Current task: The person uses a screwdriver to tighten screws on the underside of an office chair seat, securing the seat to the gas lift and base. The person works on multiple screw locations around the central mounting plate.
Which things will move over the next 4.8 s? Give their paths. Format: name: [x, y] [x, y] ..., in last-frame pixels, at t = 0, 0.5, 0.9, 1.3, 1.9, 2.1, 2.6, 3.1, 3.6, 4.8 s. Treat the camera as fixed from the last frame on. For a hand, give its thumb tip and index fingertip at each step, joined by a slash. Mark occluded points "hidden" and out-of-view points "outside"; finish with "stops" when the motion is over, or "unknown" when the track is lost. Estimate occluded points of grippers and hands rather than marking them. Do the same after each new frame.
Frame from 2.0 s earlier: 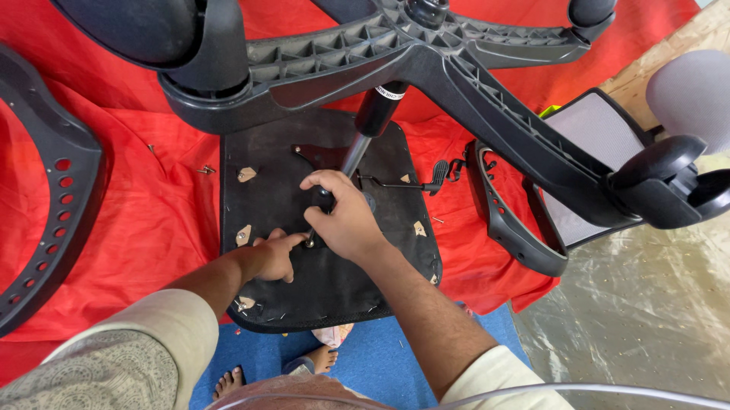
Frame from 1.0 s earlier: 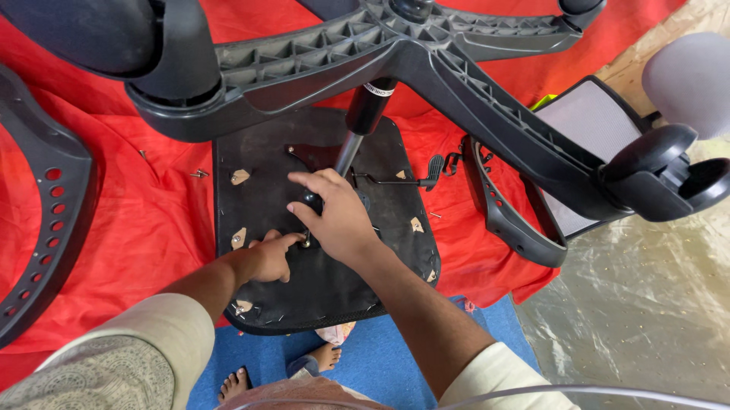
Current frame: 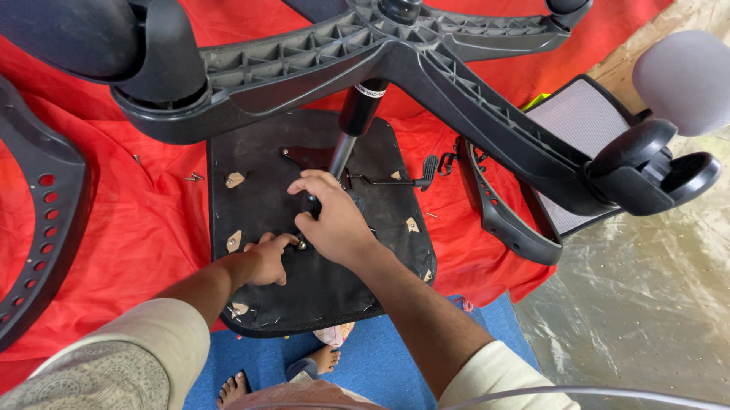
black-handled screwdriver: [310, 210] [305, 205] [307, 210] [313, 202] [329, 196] [326, 195] [316, 200] [313, 201] [306, 200] [312, 204]
right hand: [299, 215]/[290, 189] [296, 214]/[294, 184] [291, 209]/[293, 188] [309, 206]/[299, 180] [328, 187]/[320, 166] [319, 189]/[322, 175] [317, 205]/[305, 181] [303, 203]/[296, 175] [290, 206]/[290, 174] [294, 200]/[296, 193]

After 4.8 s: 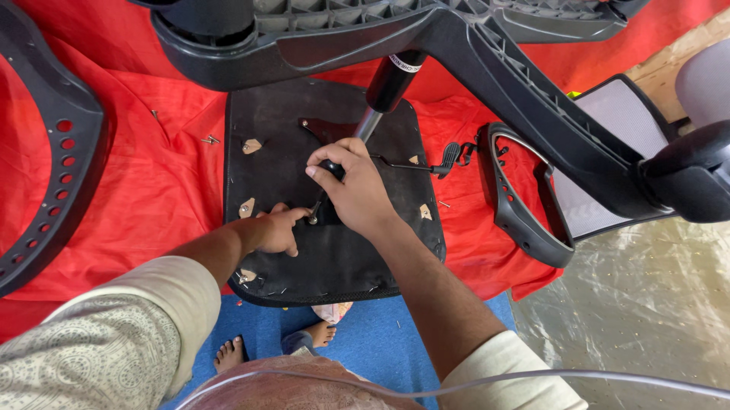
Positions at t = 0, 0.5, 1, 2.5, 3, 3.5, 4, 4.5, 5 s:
black-handled screwdriver: [327, 180] [322, 180] [325, 175] [330, 179] [336, 171] [337, 173] [340, 171] [341, 174] [347, 177]
right hand: [310, 173]/[313, 166] [303, 176]/[309, 168] [314, 175]/[307, 153] [311, 177]/[314, 154] [333, 167]/[333, 138] [331, 171]/[326, 146] [332, 172]/[334, 139] [327, 178]/[328, 152] [333, 175]/[340, 160]

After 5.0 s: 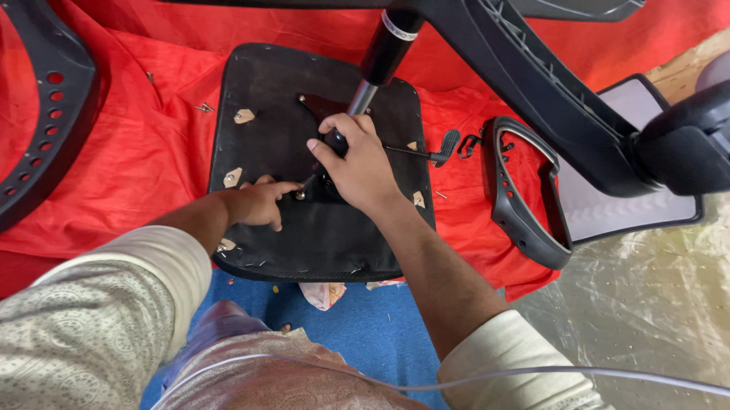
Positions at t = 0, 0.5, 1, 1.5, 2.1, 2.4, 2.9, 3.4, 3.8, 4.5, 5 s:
black-handled screwdriver: [328, 150] [338, 151] [326, 150] [317, 151] [312, 146] [312, 146] [323, 149] [320, 146] [325, 143] [317, 147] [317, 147]
left hand: [278, 230]/[301, 188] [280, 229]/[299, 190] [301, 197]/[301, 193] [301, 200]/[299, 196] [298, 203]/[294, 195] [298, 200]/[294, 196] [301, 201]/[299, 195] [298, 197]/[292, 191] [302, 199]/[295, 195] [294, 199]/[294, 199] [300, 200]/[296, 198]
right hand: [314, 147]/[322, 131] [332, 157]/[332, 131] [319, 151]/[319, 116] [306, 158]/[309, 116] [299, 148]/[300, 109] [296, 147]/[304, 128] [313, 151]/[320, 128] [303, 145]/[314, 121] [316, 142]/[320, 111] [297, 145]/[302, 117] [300, 145]/[301, 114]

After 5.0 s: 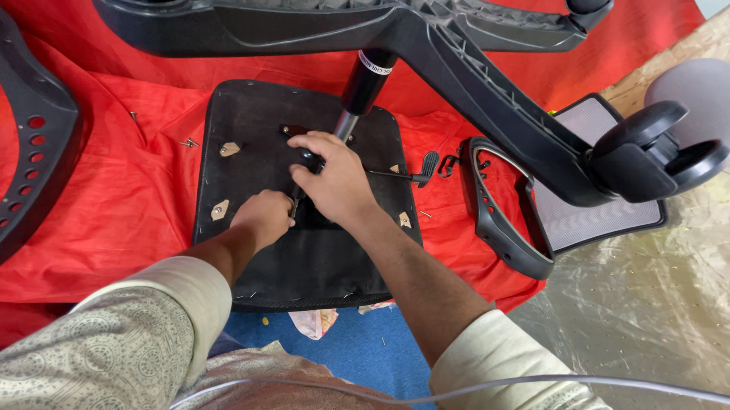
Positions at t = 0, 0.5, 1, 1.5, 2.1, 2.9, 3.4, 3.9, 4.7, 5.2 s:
right hand: [291, 169]/[290, 140] [302, 172]/[295, 141] [300, 179]/[301, 139] [297, 182]/[299, 156] [291, 184]/[292, 161] [296, 167]/[307, 136] [296, 166]/[310, 137] [296, 172]/[301, 137] [294, 179]/[284, 149] [286, 176]/[281, 144]

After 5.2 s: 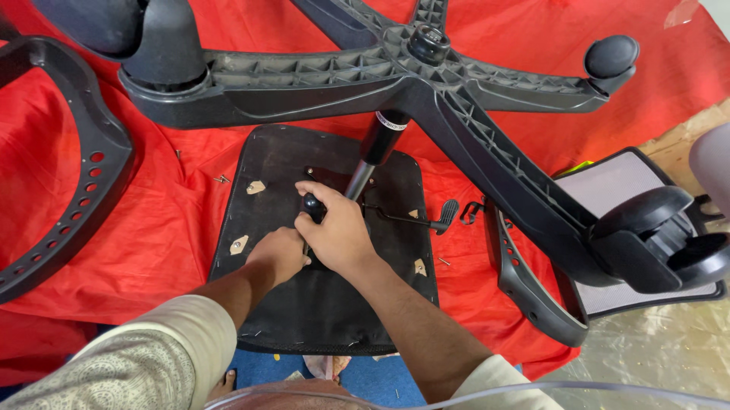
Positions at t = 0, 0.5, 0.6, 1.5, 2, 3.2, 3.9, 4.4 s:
right hand: [301, 217]/[299, 187] [306, 214]/[309, 184] [304, 211]/[305, 178] [300, 214]/[301, 185] [295, 217]/[300, 193] [296, 214]/[304, 195] [302, 207]/[300, 171] [300, 211]/[303, 190]

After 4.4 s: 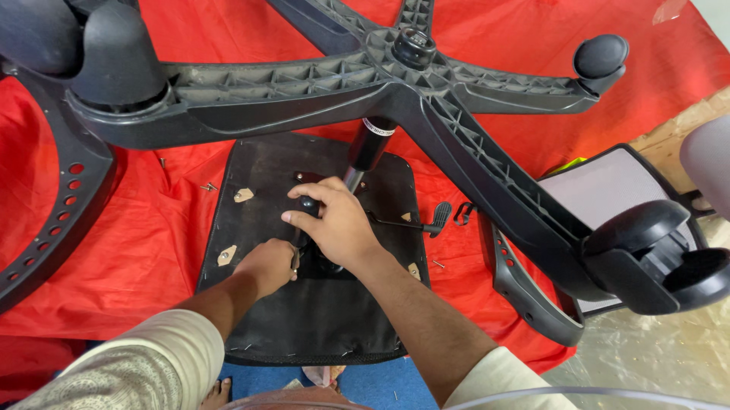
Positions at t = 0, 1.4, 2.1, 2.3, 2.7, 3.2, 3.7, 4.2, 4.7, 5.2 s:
black-handled screwdriver: [307, 215] [307, 219] [306, 215] [308, 210] [306, 215] [305, 216] [308, 221] [306, 226] [320, 232] [354, 238]
small metal screw: [294, 269] [295, 267] [296, 266] [295, 264] [297, 265] [295, 267] [296, 270] [293, 266] [292, 266] [284, 252]
right hand: [288, 220]/[291, 197] [289, 225]/[293, 202] [288, 216]/[289, 198] [295, 218]/[300, 182] [286, 216]/[292, 201] [298, 223]/[291, 194] [292, 230]/[300, 197] [294, 231]/[296, 206] [321, 229]/[317, 206] [404, 225]/[412, 215]

